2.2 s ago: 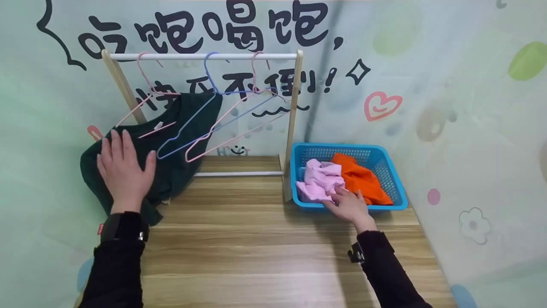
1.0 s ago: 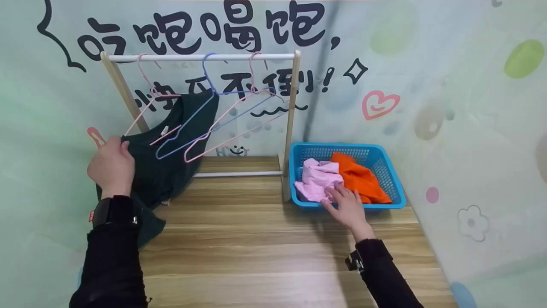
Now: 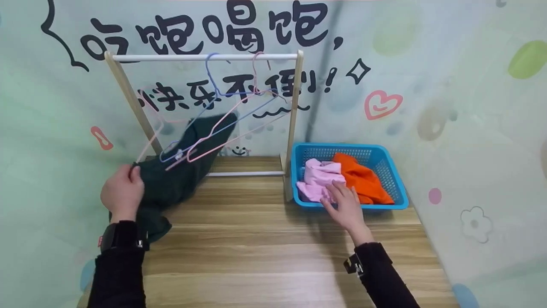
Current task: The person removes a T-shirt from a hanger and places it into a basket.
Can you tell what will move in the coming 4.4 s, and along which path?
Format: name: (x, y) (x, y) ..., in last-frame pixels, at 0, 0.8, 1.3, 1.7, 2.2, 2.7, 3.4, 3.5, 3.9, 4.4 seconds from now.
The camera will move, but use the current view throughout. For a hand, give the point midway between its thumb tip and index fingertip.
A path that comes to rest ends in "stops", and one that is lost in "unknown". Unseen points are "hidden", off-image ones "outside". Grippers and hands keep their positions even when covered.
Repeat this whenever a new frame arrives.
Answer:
dark green T-shirt: (169, 178) (184, 195) (189, 197) (193, 196) (196, 201) (205, 197) (239, 199) (244, 200) (250, 199) (251, 197)
pink clothes hanger: (170, 145) (203, 190) (219, 201) (232, 198) (235, 189) (240, 170) (273, 169) (277, 168) (288, 169) (296, 167)
left hand: (135, 164) (165, 202) (177, 206) (184, 203) (184, 193) (187, 176) (217, 167) (222, 167) (221, 161) (206, 156)
right hand: (322, 186) (307, 189) (291, 191) (284, 190) (277, 184) (275, 167) (279, 151) (280, 149) (292, 152) (306, 150)

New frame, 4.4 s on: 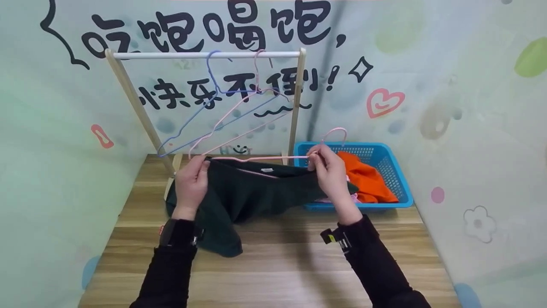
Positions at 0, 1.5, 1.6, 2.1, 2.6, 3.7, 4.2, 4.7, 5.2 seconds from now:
dark green T-shirt: (252, 195) (250, 209) stops
pink clothes hanger: (297, 165) (264, 172) (261, 172) (233, 146) (168, 117) (158, 108) (176, 98) (201, 114) (197, 109)
left hand: (207, 153) (212, 177) (207, 178) (175, 173) (133, 166) (119, 155) (135, 129) (151, 138) (142, 155)
right hand: (308, 148) (314, 165) (320, 163) (334, 168) (325, 173) (319, 173) (289, 179) (263, 196) (268, 209)

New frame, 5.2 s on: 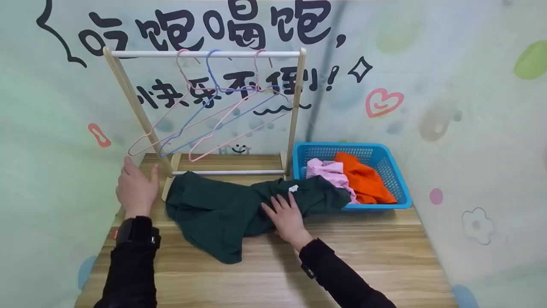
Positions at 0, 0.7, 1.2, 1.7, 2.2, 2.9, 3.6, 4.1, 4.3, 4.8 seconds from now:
dark green T-shirt: (246, 209) (248, 208) (260, 202) (308, 174) (360, 139) (337, 167) stops
left hand: (140, 155) (182, 191) (219, 198) (241, 204) (235, 209) (215, 203) (217, 205) (219, 198) (221, 193) (214, 197)
right hand: (267, 209) (274, 195) (283, 171) (338, 135) (417, 110) (362, 145) (331, 175) (337, 178) (339, 179) (342, 200)

